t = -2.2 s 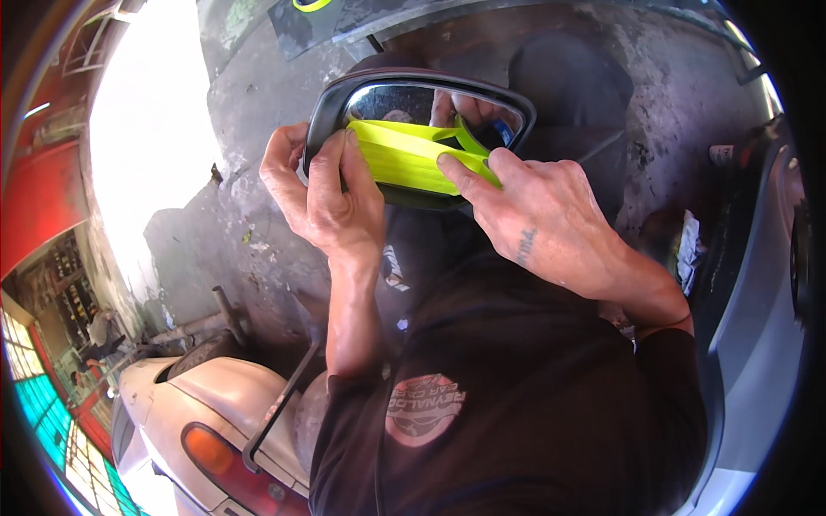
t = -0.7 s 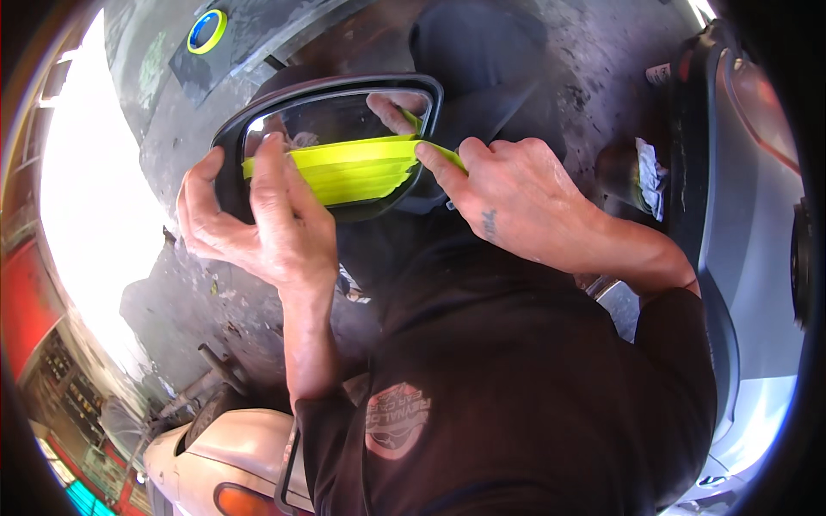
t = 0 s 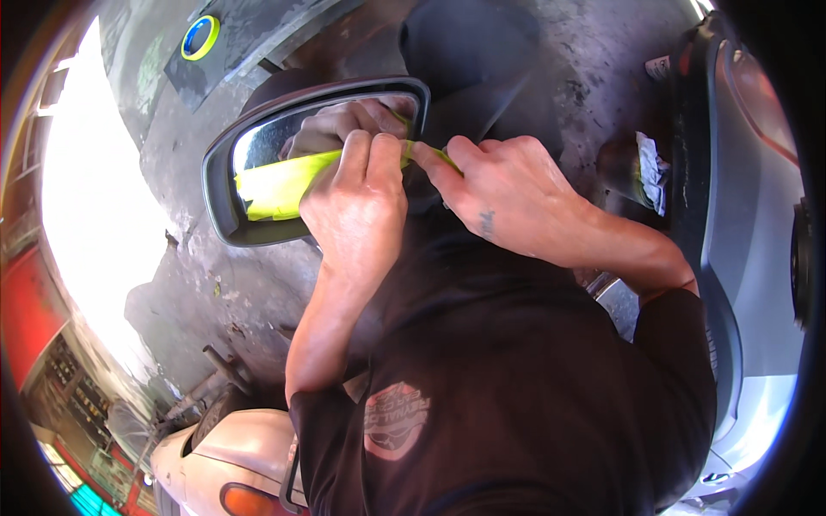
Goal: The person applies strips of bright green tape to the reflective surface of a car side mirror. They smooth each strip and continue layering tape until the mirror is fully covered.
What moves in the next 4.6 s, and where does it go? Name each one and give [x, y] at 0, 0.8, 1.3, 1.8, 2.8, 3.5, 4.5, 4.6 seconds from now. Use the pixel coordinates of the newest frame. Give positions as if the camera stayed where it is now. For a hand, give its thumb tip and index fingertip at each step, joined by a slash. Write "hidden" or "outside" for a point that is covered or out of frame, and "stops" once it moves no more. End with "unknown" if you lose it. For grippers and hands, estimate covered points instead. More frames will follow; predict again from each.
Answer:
bright green tape roll: [445, 161] [472, 169] [493, 176] [453, 184] [409, 151] [399, 148] hidden hidden
left hand: [392, 155]/[389, 156] [394, 130]/[388, 138] [395, 144]/[396, 153] [388, 184]/[384, 182] [254, 186]/[249, 185] [249, 162]/[186, 159] [246, 119]/[223, 115] [246, 118]/[222, 114]
right hand: [464, 186]/[428, 147] [467, 201]/[449, 184] [474, 198]/[440, 137] [462, 205]/[416, 164] [422, 183]/[384, 145] [410, 178]/[378, 145] [463, 145]/[418, 129] [461, 144]/[418, 128]

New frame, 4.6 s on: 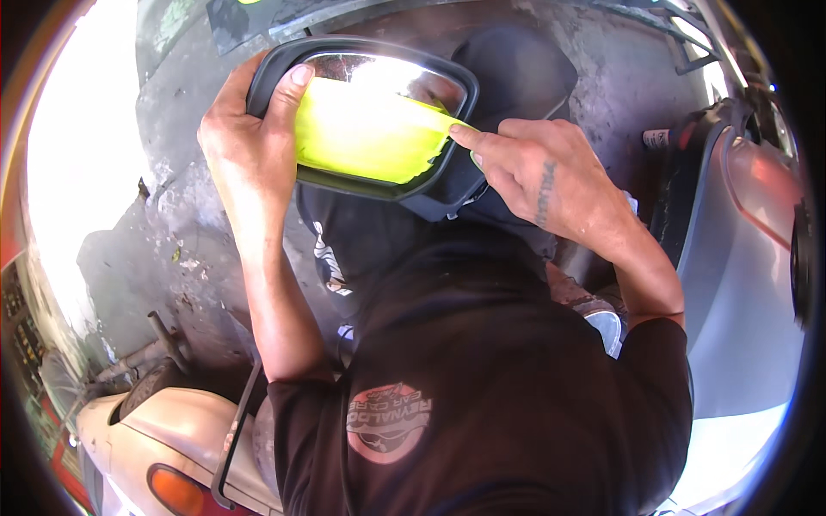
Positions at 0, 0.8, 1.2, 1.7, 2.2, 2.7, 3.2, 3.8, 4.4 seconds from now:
black car side mirror: [366, 123] [373, 114] [353, 111] [357, 110] [350, 112] [370, 114] [361, 126] [361, 126] [358, 136]
bright green tape roll: hidden hidden hidden [508, 173] [494, 180] [531, 173] [497, 135] [441, 160] [451, 131]
left hand: [304, 65]/[275, 54] [303, 62]/[279, 33] [412, 155]/[428, 107] [402, 156]/[431, 108] [398, 150]/[432, 105] [347, 131]/[362, 84] [282, 118]/[258, 76] [354, 171]/[347, 168] [292, 130]/[283, 120]
right hand: [491, 157]/[458, 132] [480, 141]/[463, 125] [473, 137]/[475, 140] [501, 148]/[499, 146] [487, 161]/[476, 152] [524, 166]/[501, 132] [488, 160]/[469, 105] [458, 203]/[430, 157] [469, 166]/[440, 130]

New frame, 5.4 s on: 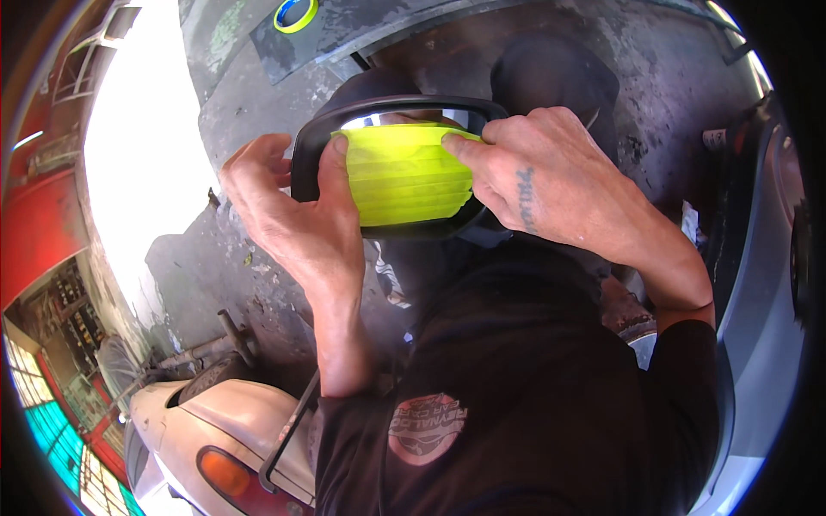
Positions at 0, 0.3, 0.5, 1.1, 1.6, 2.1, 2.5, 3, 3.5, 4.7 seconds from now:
black car side mirror: [401, 168] [406, 166] [399, 165] [410, 156] [408, 158] [407, 145] [402, 146] [404, 145] [401, 147] [409, 178]
bright green tape roll: [472, 141] [471, 140] hidden hidden hidden hidden hidden [547, 153] hidden [604, 83]
left hand: [330, 144]/[313, 142] [347, 151]/[340, 126] [340, 140]/[332, 119] [345, 129]/[338, 107] [405, 170]/[412, 120] [403, 155]/[391, 108] [450, 162]/[460, 116] [454, 158]/[471, 113] [456, 165]/[475, 121] [361, 157]/[341, 115]
right hand: [490, 174]/[472, 150] [487, 170]/[501, 172] [497, 168]/[471, 149] [542, 155]/[538, 152] [527, 148]/[531, 149] [519, 138]/[522, 135] [514, 140]/[527, 139] [528, 130]/[544, 134] [511, 139]/[530, 143] [596, 81]/[578, 57]

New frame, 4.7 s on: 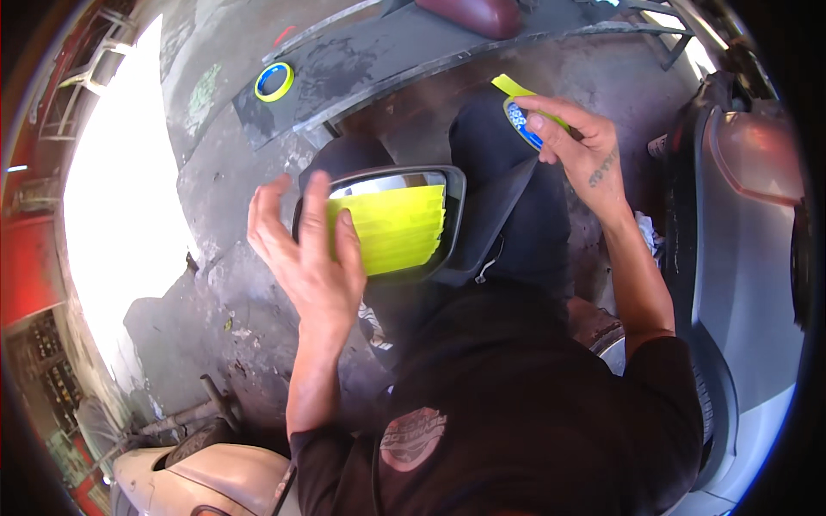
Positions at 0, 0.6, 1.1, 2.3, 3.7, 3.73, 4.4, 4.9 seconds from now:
bright green tape roll: [534, 123] [489, 116] [489, 192] [461, 192] [467, 197] [475, 194] [474, 199] hidden
left hand: [344, 211]/[328, 176] [323, 191]/[312, 174] [342, 208]/[322, 184] [330, 207]/[331, 202] [374, 227]/[368, 182] [374, 227]/[369, 183] [372, 230]/[372, 182] [422, 226]/[431, 181]
right hand: [527, 123]/[512, 106] [505, 152]/[475, 130] [495, 208]/[456, 161] [478, 211]/[445, 196] [467, 181]/[443, 176] [469, 179]/[441, 173] [484, 187]/[457, 183] [476, 191]/[468, 188]

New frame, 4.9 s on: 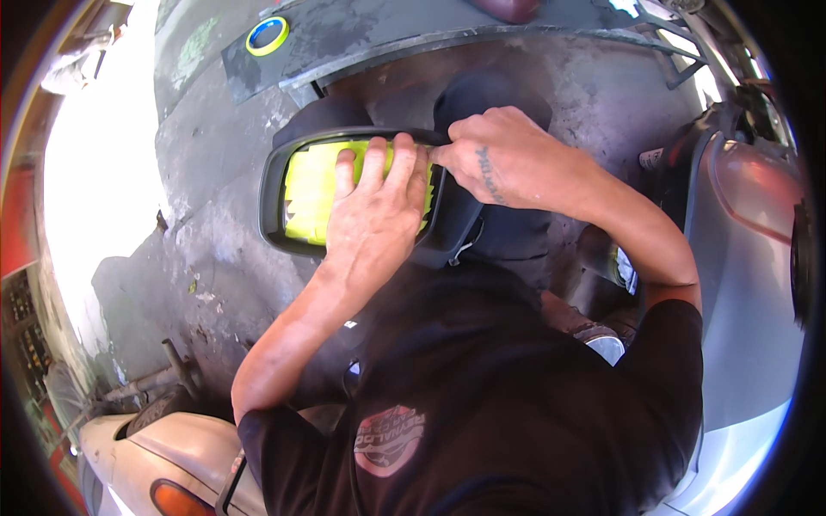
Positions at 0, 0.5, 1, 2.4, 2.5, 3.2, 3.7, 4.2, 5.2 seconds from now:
black car side mirror: [355, 191] [344, 190] [354, 185] [356, 190] [354, 194] [349, 207] [364, 169] [362, 174] [384, 177]
bright green tape roll: hidden hidden hidden [438, 126] [436, 126] [420, 125] [439, 119] [441, 117] [536, 68]
left hand: [402, 196]/[418, 149] [402, 194]/[409, 148] [409, 188]/[412, 148] [343, 216]/[333, 171] [321, 209]/[312, 168] [284, 232]/[281, 203] [277, 165]/[266, 126] [281, 168]/[275, 138] [303, 136]/[311, 112]
right hand: [464, 167]/[457, 162] [442, 166]/[455, 167] [442, 165]/[444, 159] [426, 148]/[415, 121] [426, 149]/[414, 125] [412, 153]/[408, 146] [423, 150]/[430, 148] [420, 155]/[417, 121] [523, 70]/[508, 54]

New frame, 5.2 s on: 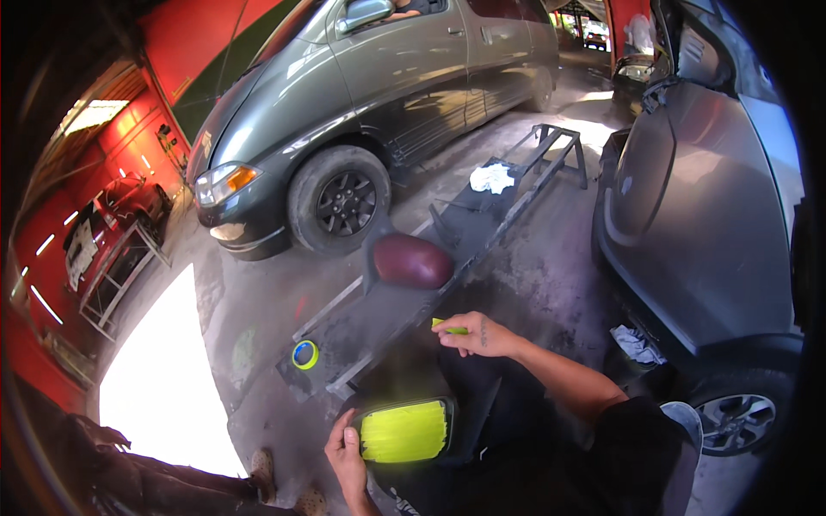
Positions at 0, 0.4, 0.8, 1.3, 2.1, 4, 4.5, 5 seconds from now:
black car side mirror: [403, 432] [425, 415] [484, 373] [530, 334] [568, 275] [613, 205] stops
bright green tape roll: [452, 329] [482, 291] [505, 273] [537, 244] [568, 211] [594, 166] stops
left hand: [351, 424]/[351, 411] [393, 399]/[387, 386] [443, 369]/[435, 359] [495, 331]/[482, 324] [538, 267]/[528, 264] [609, 223]/[595, 230] [619, 206]/[613, 194] [617, 209]/[606, 200]
right hand: [443, 339]/[436, 330] [481, 293]/[472, 285] [507, 288]/[499, 284] [539, 261]/[531, 257] [571, 227]/[564, 224] [600, 171]/[585, 173] [593, 168]/[583, 176] [595, 170]/[579, 171]

